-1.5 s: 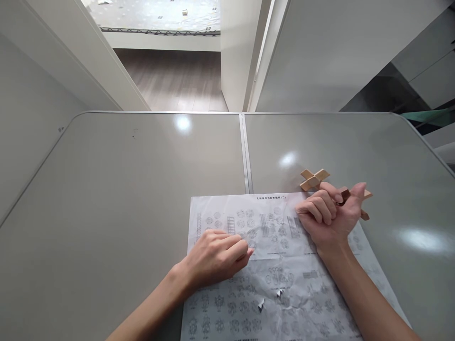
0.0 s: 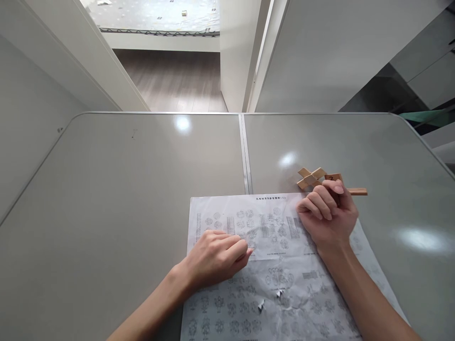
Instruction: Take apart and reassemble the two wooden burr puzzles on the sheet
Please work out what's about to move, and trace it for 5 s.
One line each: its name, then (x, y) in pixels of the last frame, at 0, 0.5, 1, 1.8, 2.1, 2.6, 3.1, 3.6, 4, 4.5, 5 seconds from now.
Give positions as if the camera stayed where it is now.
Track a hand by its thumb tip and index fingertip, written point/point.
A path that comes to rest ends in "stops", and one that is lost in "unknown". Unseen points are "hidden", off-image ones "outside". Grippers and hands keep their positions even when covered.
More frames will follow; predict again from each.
flat notched wooden slat marked 3: (336, 181) (353, 196) (279, 219) (246, 230) (245, 218) (239, 222) (238, 232) (237, 231) (236, 233) stops
flat notched wooden slat marked 1: (343, 201) (344, 203) (283, 233) (259, 232) (248, 220) (250, 225) (249, 236) (249, 235) (252, 237) stops
flat slotted wooden slat marked 2: (354, 191) (339, 200) (290, 224) (254, 233) (247, 222) (247, 227) (247, 234) stops
left hand: (245, 246)/(231, 265) (245, 245)/(231, 264) (247, 245)/(232, 263) (234, 228)/(232, 240) (227, 216)/(225, 233) (246, 248)/(231, 202) (251, 250)/(244, 206) (251, 249)/(245, 207) (253, 251)/(248, 207) (251, 249)/(248, 207) (253, 248)/(250, 211)
right hand: (338, 182)/(340, 195) (311, 186)/(301, 192) (265, 222)/(262, 215) (259, 221)/(252, 214) (268, 206)/(260, 206) (261, 213)/(257, 221) (259, 222)/(257, 228) (258, 222)/(256, 229) (255, 225)/(252, 231) (256, 229)/(250, 225) (259, 256)/(247, 209)

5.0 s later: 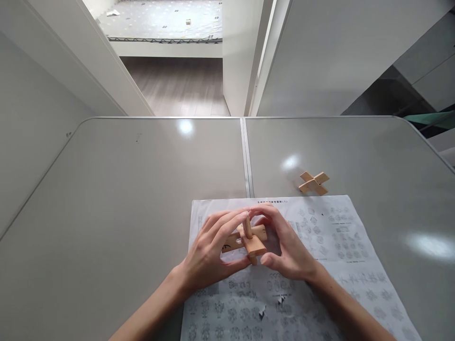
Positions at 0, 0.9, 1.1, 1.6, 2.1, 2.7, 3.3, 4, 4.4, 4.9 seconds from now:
flat notched wooden slat marked 3: (237, 240) (240, 245) (242, 249) (244, 250) (244, 251) (246, 243) (260, 238) (248, 233) (248, 235) (246, 227)
flat notched wooden slat marked 1: (253, 243) (257, 241) (260, 238) (261, 236) (259, 232) (258, 223) (260, 218) (262, 206) stops
flat slotted wooden slat marked 2: (250, 238) (254, 248) (255, 253) (255, 254) (255, 255) (254, 247) (254, 244) (248, 239) (247, 238) (244, 230)
left hand: (255, 252)/(251, 216) (252, 251)/(255, 222) (254, 255)/(256, 226) (255, 255)/(259, 230) (254, 257)/(257, 232) (245, 249)/(251, 234) (249, 250)/(254, 240) (248, 244)/(243, 246) (242, 241)/(236, 245) (244, 237)/(241, 238)
right hand: (260, 261)/(248, 213) (263, 253)/(253, 210) (267, 248)/(255, 210) (267, 245)/(256, 210) (269, 241)/(257, 211) (269, 233)/(259, 208) (274, 227)/(262, 207) (263, 218)/(268, 200) stops

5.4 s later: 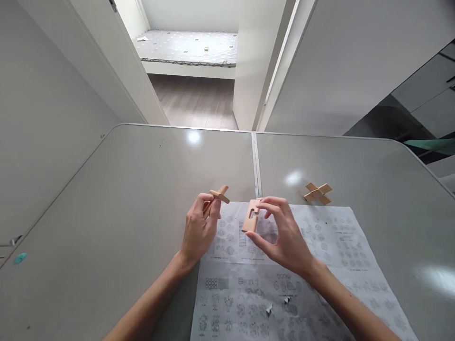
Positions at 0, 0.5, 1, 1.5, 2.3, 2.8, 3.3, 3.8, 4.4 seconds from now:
flat notched wooden slat marked 3: (216, 199) (209, 203) (228, 224) (237, 239) (204, 210) (213, 204) (210, 208) stops
flat notched wooden slat marked 1: (251, 216) (222, 220) (224, 210) stops
flat slotted wooden slat marked 2: (220, 196) (211, 202) (227, 225) (236, 241) (247, 220) (233, 214) (233, 210) stops
left hand: (217, 201)/(217, 207) (207, 209)/(204, 215) (220, 230)/(221, 233) (228, 246)/(233, 248) (206, 216)/(202, 222) (218, 216)/(213, 217) (198, 189)/(189, 175) (204, 178)/(195, 163) (204, 181)/(195, 165)
right hand: (250, 230)/(255, 207) (221, 231)/(220, 210) (224, 252)/(219, 196) (227, 275)/(222, 216) (239, 235)/(239, 197) (225, 232)/(229, 201) (266, 239)/(257, 217) (273, 241)/(264, 215) (300, 223)/(311, 200)

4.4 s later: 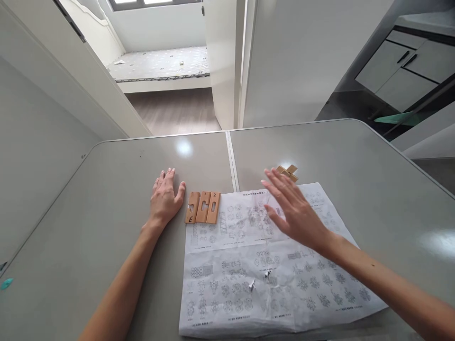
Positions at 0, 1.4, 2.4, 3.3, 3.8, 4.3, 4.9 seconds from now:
pale wooden block with wide notch: (287, 173) (282, 169) (224, 208) (235, 242) (236, 230) (235, 227) (233, 216)
pale wooden block with narrow notch: (287, 173) (282, 169) (225, 212) (241, 240) (239, 224) stops
pale notched wooden block marked 3: (287, 173) (282, 169) (223, 215) (232, 237) (230, 220) (227, 216) (228, 215)
left hand: (182, 184)/(174, 170) (180, 187)/(174, 173) (223, 224)/(229, 197) (250, 280)/(241, 215) (253, 245)/(232, 204) (249, 236)/(230, 204) (243, 227)/(234, 218)
right hand: (267, 205)/(263, 180) (272, 172)/(277, 167) (238, 223)/(238, 206) (238, 247)/(245, 263) (239, 225)/(233, 231) (235, 222)/(235, 237) (246, 217)/(236, 212)

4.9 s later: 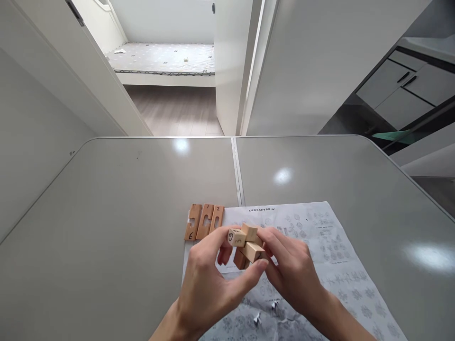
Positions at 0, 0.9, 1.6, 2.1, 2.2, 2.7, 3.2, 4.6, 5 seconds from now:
pale wooden block with wide notch: (246, 242) (244, 247) (241, 257) (253, 252) (265, 242) (246, 228) (240, 232) stops
pale wooden block with narrow notch: (250, 250) (246, 243) (242, 255) (227, 241) (219, 241) (231, 243) (229, 252) (228, 250) (228, 239)
pale notched wooden block marked 3: (240, 239) (236, 244) (244, 255) (233, 243) (224, 241) (232, 247) (230, 257) (245, 270) (256, 257)
left hand: (259, 259)/(249, 246) (244, 258)/(245, 242) (228, 237)/(248, 246) (212, 225)/(240, 236) (204, 224)/(233, 232) (239, 256)/(230, 225) (240, 272)/(230, 229) (221, 233)/(243, 247) (241, 258)/(226, 218)
right hand: (260, 244)/(250, 237) (254, 258)/(245, 229) (244, 269)/(234, 236) (261, 264)/(251, 231) (267, 256)/(264, 223) (250, 249)/(242, 227) (252, 249)/(243, 234) (251, 275)/(240, 272) (258, 246)/(262, 262)

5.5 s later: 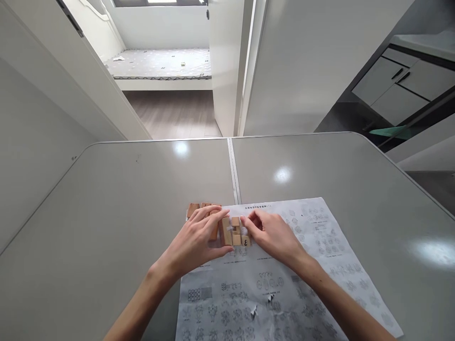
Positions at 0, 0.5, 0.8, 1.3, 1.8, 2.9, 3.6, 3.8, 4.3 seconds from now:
left hand: (229, 248)/(231, 213) (227, 243)/(228, 208) (196, 206)/(197, 189) (204, 170)/(204, 169) (213, 175)/(212, 180) stops
right hand: (242, 217)/(249, 230) (242, 218)/(246, 225) (247, 211)/(249, 218) (259, 191)/(260, 203) (255, 201)/(269, 209) stops

